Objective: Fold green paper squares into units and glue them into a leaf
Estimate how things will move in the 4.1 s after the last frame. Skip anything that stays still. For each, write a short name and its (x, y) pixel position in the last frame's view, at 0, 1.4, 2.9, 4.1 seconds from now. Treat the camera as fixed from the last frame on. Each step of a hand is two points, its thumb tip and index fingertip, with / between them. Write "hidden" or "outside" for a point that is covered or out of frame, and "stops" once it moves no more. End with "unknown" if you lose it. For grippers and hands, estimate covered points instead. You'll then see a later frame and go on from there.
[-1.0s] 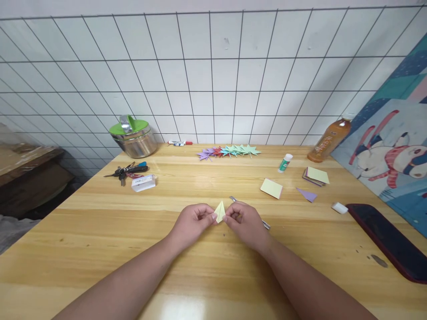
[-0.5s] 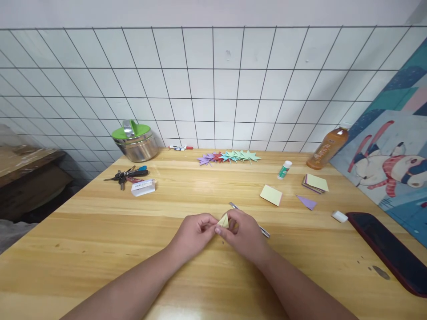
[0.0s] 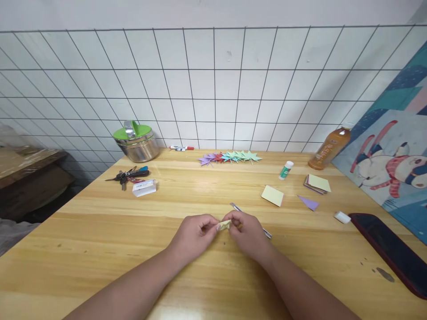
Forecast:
folded pale yellow-green paper unit: (225, 225) (218, 216) (218, 214) (220, 218)
left hand: (218, 225)/(221, 229) (219, 219)/(220, 218) (226, 224)/(225, 218) (224, 227)/(219, 213)
right hand: (233, 226)/(225, 226) (228, 224)/(226, 223) (229, 222)/(224, 220) (224, 221)/(224, 222)

